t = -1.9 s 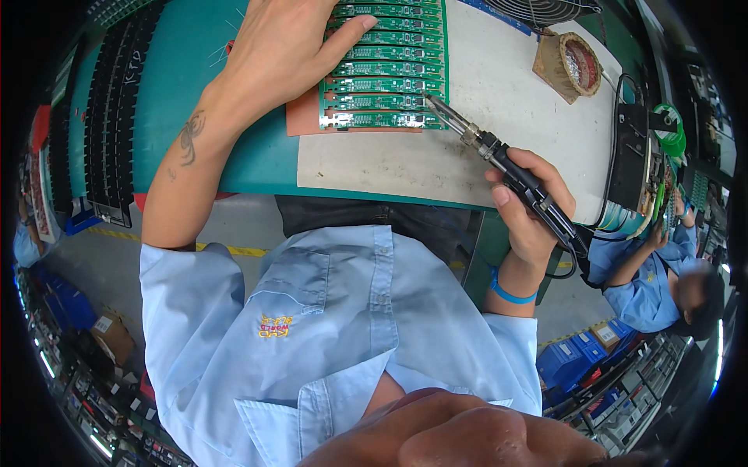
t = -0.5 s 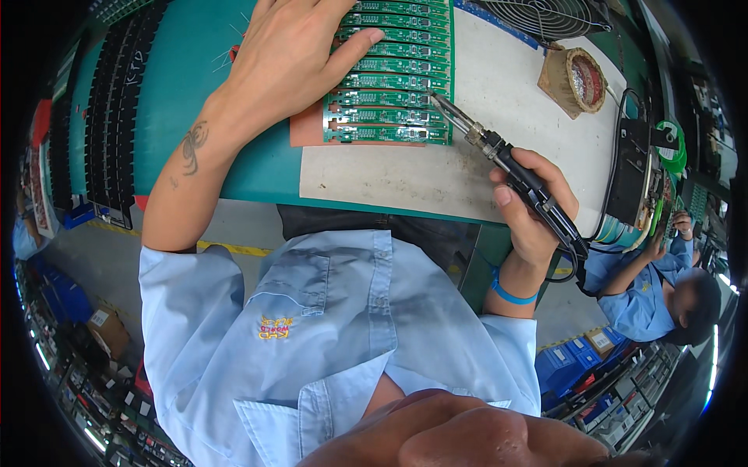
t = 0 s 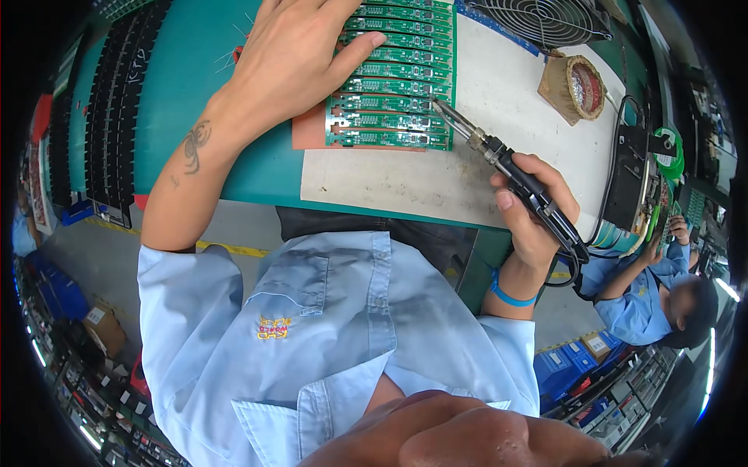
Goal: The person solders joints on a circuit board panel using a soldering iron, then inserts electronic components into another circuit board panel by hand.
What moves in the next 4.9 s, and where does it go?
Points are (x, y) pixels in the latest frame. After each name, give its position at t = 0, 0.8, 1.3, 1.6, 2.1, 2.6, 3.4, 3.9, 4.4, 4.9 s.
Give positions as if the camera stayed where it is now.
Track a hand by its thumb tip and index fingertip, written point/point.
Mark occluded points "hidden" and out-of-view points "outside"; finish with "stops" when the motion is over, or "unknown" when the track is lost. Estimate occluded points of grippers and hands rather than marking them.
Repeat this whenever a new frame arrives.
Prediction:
black soldering iron: (517, 177) (594, 172) (528, 169) (530, 171) (514, 197) (514, 197) (521, 179) (529, 177) (527, 173) (526, 172)
green circuit board panel: (390, 76) (390, 76) (395, 70) (407, 77) stops
orange plate with black foam strips: (355, 88) (355, 88) (365, 83) (377, 86) stops
left hand: (365, 38)/outside (366, 34)/outside (357, 30)/outside (370, 32)/outside (376, 34)/outside (384, 41)/outside unknown
right hand: (492, 196)/(513, 157) (562, 177)/(599, 160) (493, 203)/(527, 164) (499, 205)/(533, 166) (489, 218)/(513, 183) (492, 217)/(515, 181) (497, 200)/(521, 162) (503, 195)/(528, 160) (499, 189)/(524, 150) (499, 189)/(523, 152)

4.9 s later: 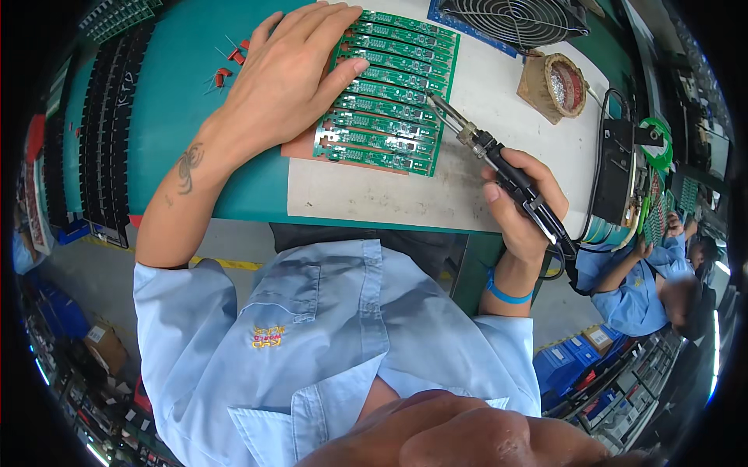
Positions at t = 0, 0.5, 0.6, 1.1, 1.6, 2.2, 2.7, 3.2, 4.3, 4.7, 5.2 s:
black soldering iron: (507, 173) (499, 171) (500, 171) (504, 170) (577, 162) (532, 193) (508, 190) (509, 187) (511, 171) (512, 177) (534, 171)
green circuit board panel: (387, 93) (387, 93) (387, 93) (387, 93) (387, 93) (394, 113) stops
orange plate with black foam strips: (355, 104) (355, 104) (355, 104) (355, 104) (355, 104) (364, 121) stops
left hand: (350, 58)/(352, 11) (352, 63)/(360, 17) (352, 62)/(357, 18) (352, 63)/(359, 19) (356, 61)/(360, 15) (370, 71)/(384, 21) (367, 74)/(383, 32) (368, 77)/(388, 33) unknown
right hand: (481, 191)/(502, 153) (477, 189)/(495, 152) (478, 189)/(494, 151) (480, 186)/(497, 149) (554, 164)/(579, 148) (519, 216)/(537, 180) (483, 210)/(497, 177) (484, 206)/(497, 171) (485, 190)/(499, 155) (487, 195)/(504, 160) (516, 179)/(539, 150)

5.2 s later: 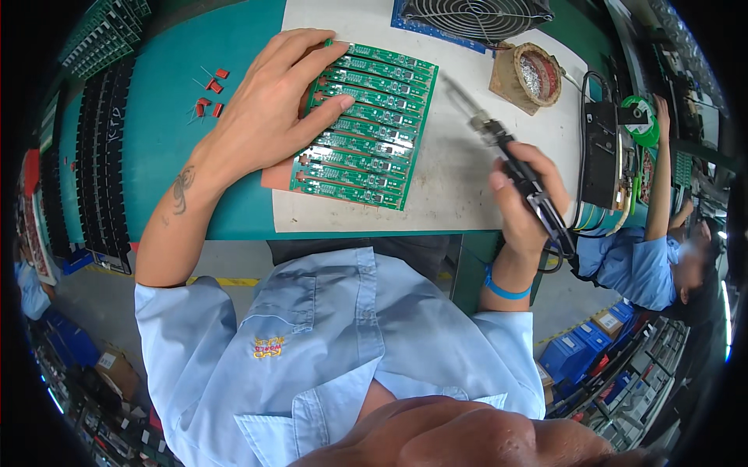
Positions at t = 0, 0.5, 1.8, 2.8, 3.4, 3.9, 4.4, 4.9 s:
black soldering iron: (514, 163) (494, 158) (502, 143) (546, 156) (539, 146) (575, 130) (552, 104) (552, 104)
green circuit board panel: (365, 125) (365, 125) (365, 125) (322, 100) outside outside outside hidden
green circuit board panel: (103, 42) (103, 42) (103, 42) (103, 42) (103, 42) (103, 42) (118, 23) (103, 16)
left hand: (342, 94)/(347, 49) (343, 95)/(349, 52) (343, 94)/(349, 52) (256, 23)/outside outside unknown
right hand: (497, 174)/(517, 142) (471, 177)/(482, 141) (478, 159)/(489, 123) (506, 144)/(539, 122) (515, 144)/(538, 123) (574, 149)/(570, 130) (567, 128)/(541, 99) (454, 136)/(456, 108)

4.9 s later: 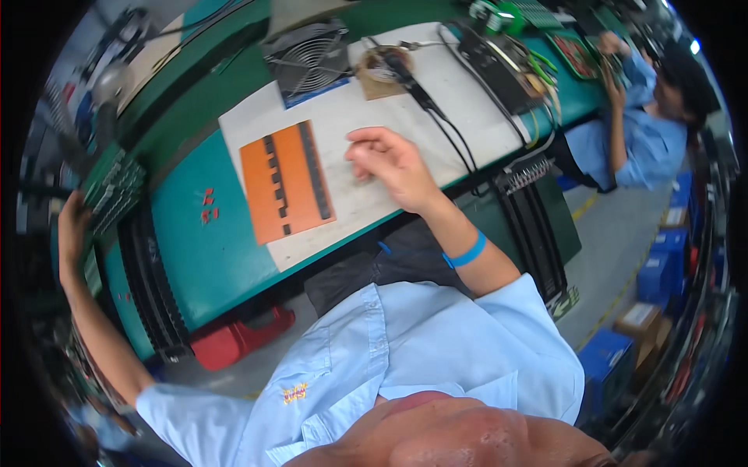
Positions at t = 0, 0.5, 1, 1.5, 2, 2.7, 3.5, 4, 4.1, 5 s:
green circuit board panel: (103, 193) (241, 141) (510, 71) (536, 15) (530, 15) hidden hidden hidden hidden hidden
left hand: (114, 186)/(113, 157) (197, 173)/(198, 130) (337, 166)/(327, 107) (223, 244)/(200, 230) (237, 245)/(216, 230) (181, 391)/(233, 403) (339, 286)/(389, 317) (454, 266)/(456, 252) (454, 269)/(457, 250) (506, 218)/(525, 195)
right hand: (357, 159)/(347, 140) (315, 249)/(340, 119) (557, 99)/(550, 74) (547, 5)/(546, 12) (553, 16)/(557, 31) (564, 157)/(563, 169) (597, 133)/(584, 134) (655, 118)/(651, 123) (653, 115)/(648, 119) (590, 182)/(577, 181)

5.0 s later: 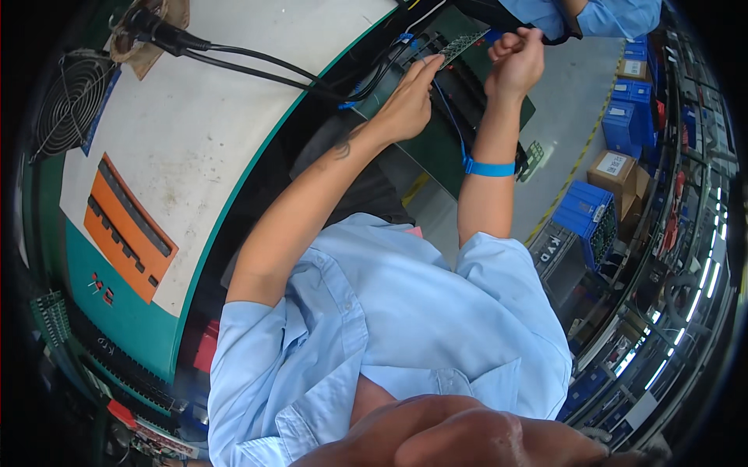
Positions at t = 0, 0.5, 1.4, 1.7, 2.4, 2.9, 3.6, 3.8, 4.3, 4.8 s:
green circuit board panel with red capacitors: (460, 48) (445, 56) (462, 74) (413, 110) (372, 159) (371, 163) (350, 170) (353, 154) stops
left hand: (424, 91)/(443, 57) (405, 205)/(395, 194) (406, 120)/(403, 109) (398, 113)/(421, 122) (340, 123)/(407, 139) (340, 130)/(402, 143) (325, 128)/(379, 137) (330, 132)/(383, 140) (320, 127)/(378, 134) unknown
right hand: (536, 31)/(515, 31) (455, 55)/(454, 76) (458, 87)/(464, 102) (411, 167)/(422, 174) (449, 88)/(452, 85) (439, 65)/(445, 70) (223, 141)/(215, 136) (305, 113)/(294, 106) (384, 74)/(382, 52) (439, 98)/(433, 86)

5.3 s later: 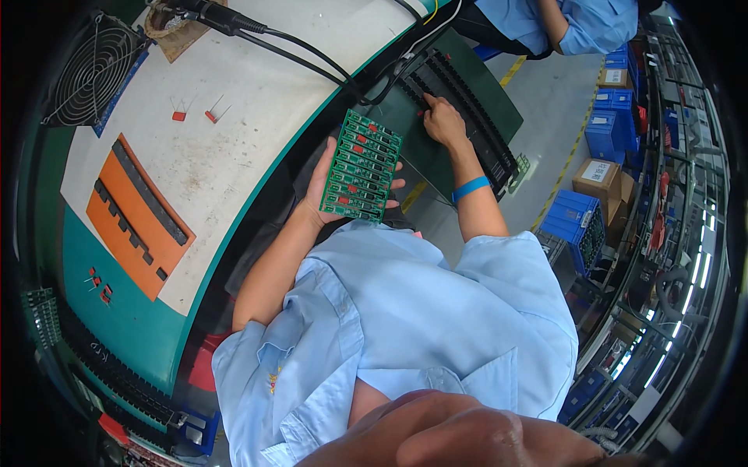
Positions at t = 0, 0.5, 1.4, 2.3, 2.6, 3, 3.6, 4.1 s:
green circuit board panel with red capacitors: (360, 167) (363, 167) (363, 167) (374, 161) (372, 157) (372, 162) (366, 162) (357, 159)
right hand: (429, 112)/(425, 100) (426, 111)/(429, 104) (415, 110)/(426, 118) (428, 96)/(438, 107) (428, 99)/(437, 109) (424, 95)/(431, 104) (422, 106)/(428, 113) (444, 92)/(445, 92)

